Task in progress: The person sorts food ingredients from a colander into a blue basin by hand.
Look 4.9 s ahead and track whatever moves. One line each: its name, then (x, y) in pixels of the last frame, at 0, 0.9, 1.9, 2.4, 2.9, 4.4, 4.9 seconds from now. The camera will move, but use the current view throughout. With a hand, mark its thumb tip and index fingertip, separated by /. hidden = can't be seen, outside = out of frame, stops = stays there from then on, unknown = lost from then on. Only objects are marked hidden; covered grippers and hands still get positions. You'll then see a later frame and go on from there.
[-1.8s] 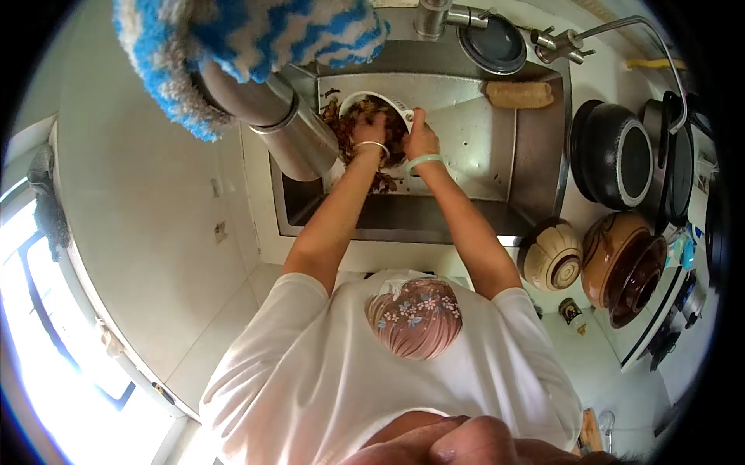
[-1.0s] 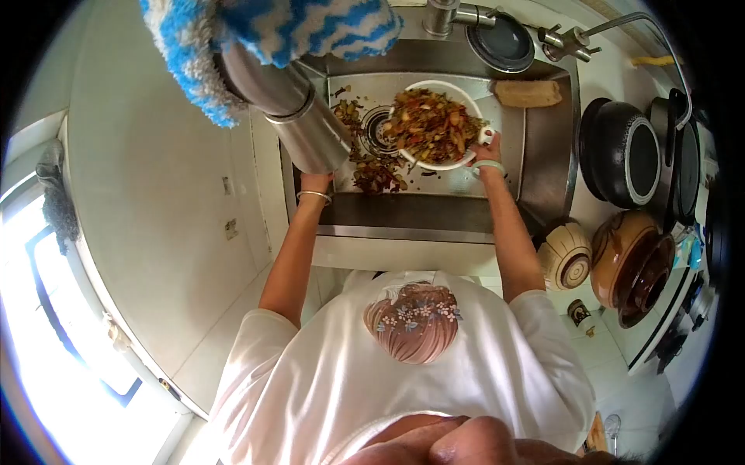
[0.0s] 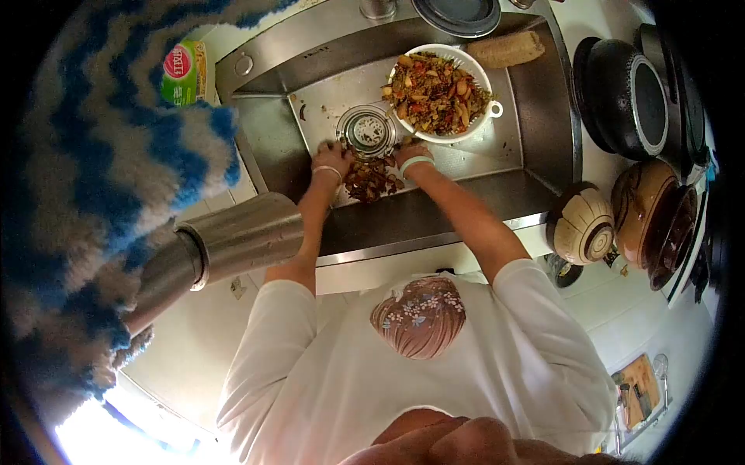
handful of yellow ginger pieces: hidden hidden hidden hidden hidden (429, 162) (404, 158)
handful of vegetable scraps: (370, 179) (413, 187) (493, 114) hidden hidden hidden hidden
left hand: (348, 154)/(335, 143) (389, 152)/(405, 160) (363, 172)/(360, 172) (372, 176)/(371, 173) (388, 177)/(388, 172) (432, 140)/(434, 139) (418, 164)/(410, 155)
right hand: (409, 167)/(401, 150) (398, 152)/(400, 148) (481, 102)/(479, 93) (454, 91)/(460, 87) (444, 100)/(451, 98) (441, 142)/(445, 145) (439, 110)/(431, 101)

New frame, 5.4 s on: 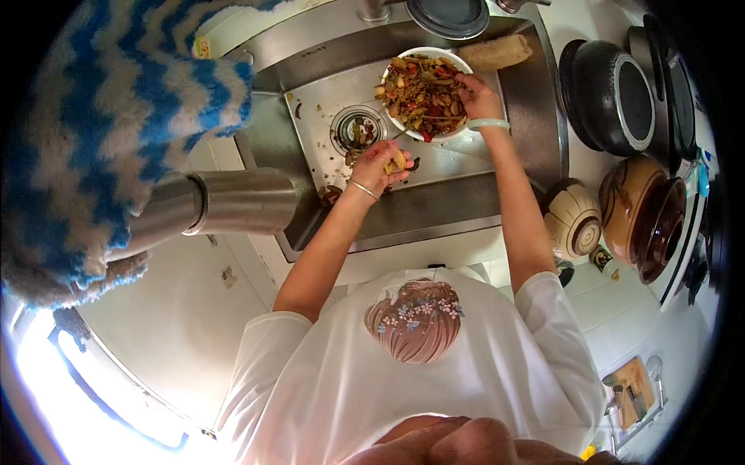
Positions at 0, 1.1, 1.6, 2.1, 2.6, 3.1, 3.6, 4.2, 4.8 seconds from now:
handful of yellow ginger pieces: (393, 164) (388, 148) (400, 148) (385, 155) (383, 170) (387, 172) (392, 164) (395, 170) (393, 162)
left hand: (393, 146)/(397, 147) (398, 145)/(393, 136) (413, 141)/(412, 142) (396, 151)/(393, 145) (384, 155)/(382, 155) (391, 154)/(388, 155) (393, 139)/(402, 139) (395, 147)/(401, 150) (392, 139)/(402, 137)
right hand: (461, 90)/(457, 79) (456, 109)/(460, 100) (454, 128)/(454, 121) (444, 100)/(452, 83) (446, 123)/(443, 110) (449, 97)/(445, 85) (424, 139)/(425, 128) (444, 107)/(447, 94) (456, 99)/(449, 98)

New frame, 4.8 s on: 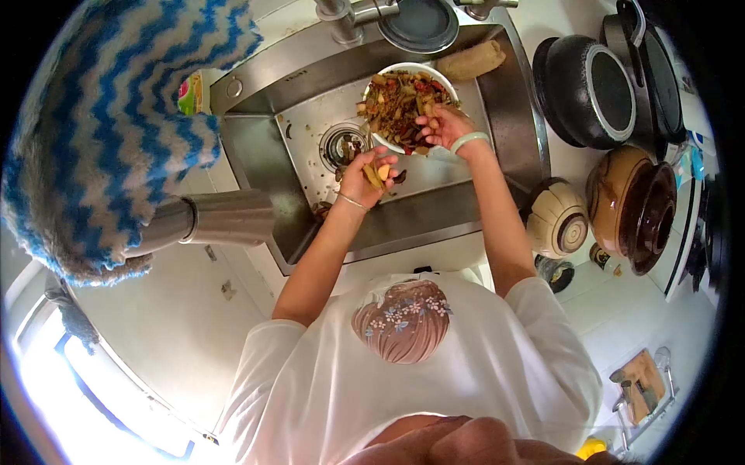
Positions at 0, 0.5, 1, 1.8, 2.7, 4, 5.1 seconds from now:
handful of yellow ginger pieces: (375, 176) (379, 166) (368, 178) (403, 239) (508, 290) (696, 258) (689, 274)
left hand: (372, 154)/(382, 152) (370, 146)/(386, 141) (358, 176)/(362, 182) (412, 210)/(412, 222) (525, 258)/(526, 273) (702, 245)/(699, 252) (691, 267)/(692, 268)
right hand: (432, 110)/(426, 110) (400, 158)/(393, 142) (405, 157)/(406, 148) (485, 245)/(483, 231) (539, 279)/(539, 267) (684, 246)/(685, 241) (701, 168)/(699, 163)

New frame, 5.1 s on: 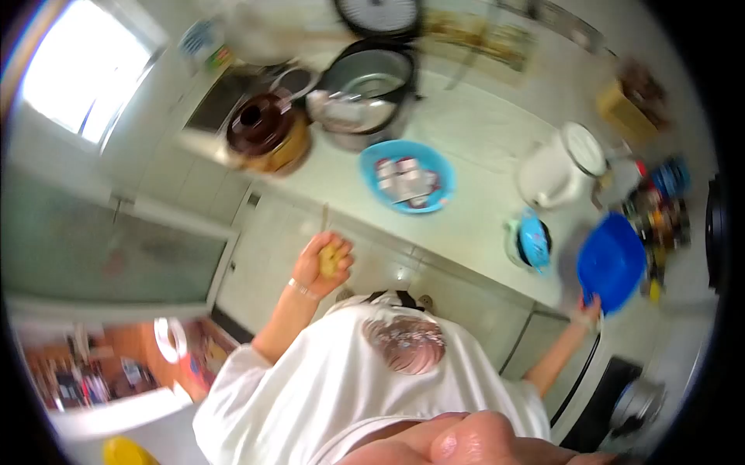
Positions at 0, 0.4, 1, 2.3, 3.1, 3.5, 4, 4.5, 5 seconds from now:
blue plastic basin: (611, 263) (455, 222) (193, 208) (180, 133) stops
handful of yellow ginger pieces: (329, 259) (235, 252) (155, 248) (171, 111) (205, 90) (200, 87) (186, 98) (177, 128) (180, 124)
steel faucet lever: hidden hidden hidden (235, 55) (274, 58) (274, 56) (260, 52) stops
left hand: (325, 232)/(333, 243) (220, 232)/(230, 228) (145, 237)/(147, 236) (169, 103)/(171, 103) (204, 78)/(206, 80) (199, 78)/(203, 79) (187, 92)/(190, 92) (177, 128)/(178, 120) (170, 129)/(172, 124)
right hand: (594, 293)/(593, 289) (478, 283)/(492, 267) (211, 210)/(213, 207) (216, 98)/(220, 98) (279, 55)/(282, 55) (275, 51)/(280, 54) (258, 53)/(270, 48) (237, 124)/(238, 122) (247, 134)/(250, 132)

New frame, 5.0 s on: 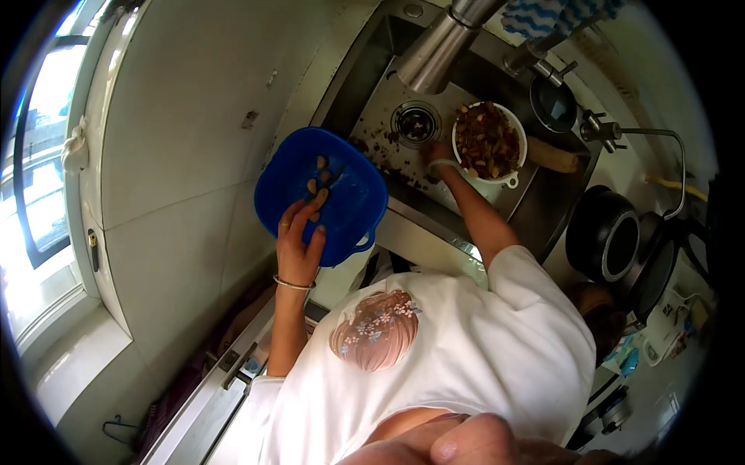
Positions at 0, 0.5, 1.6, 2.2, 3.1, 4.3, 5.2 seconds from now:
flat ginger slice: (435, 160) (433, 161) (466, 195) (496, 186) hidden hidden hidden
left hand: (321, 230)/(313, 206) (331, 230)/(330, 210) (351, 228)/(355, 209) (356, 218)/(359, 198) (368, 211)/(373, 192) (466, 121)/(455, 77) (467, 162)/(469, 154)
right hand: (430, 154)/(428, 145) (440, 166)/(432, 147) (468, 200)/(476, 180) (502, 191)/(496, 177) (488, 176)/(489, 174) (486, 133)/(483, 122) (498, 158)/(496, 157)

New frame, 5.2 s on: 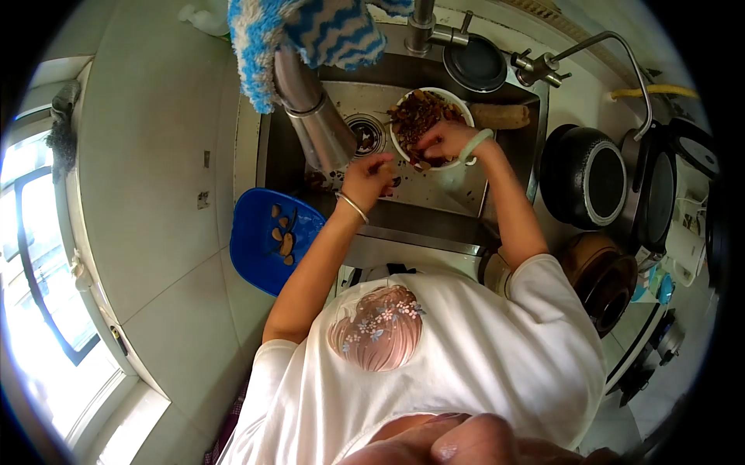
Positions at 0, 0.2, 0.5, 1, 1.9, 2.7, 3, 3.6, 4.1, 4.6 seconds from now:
small yellow ginger piece: (382, 169) (379, 174) (372, 174) (360, 174) hidden hidden (340, 204) (349, 192) (325, 193) hidden
small yellow ginger piece: hidden hidden hidden hidden hidden hidden hidden (365, 161) (327, 186) hidden
left hand: (390, 168)/(393, 158) (378, 176)/(383, 168) (334, 146)/(341, 143) (357, 156)/(357, 141) (353, 169)/(357, 156) (341, 182)/(345, 171) (341, 189)/(345, 175) (347, 173)/(354, 167) (324, 173)/(331, 172) (294, 242)/(294, 234)
right hand: (428, 147)/(428, 147) (437, 83)/(442, 84) (451, 22)/(459, 8) (400, 114)/(392, 104) (406, 123)/(399, 117) (422, 130)/(410, 123) (437, 132)/(432, 124) (369, 155)/(360, 156) (416, 139)/(404, 119) (434, 137)/(423, 117)

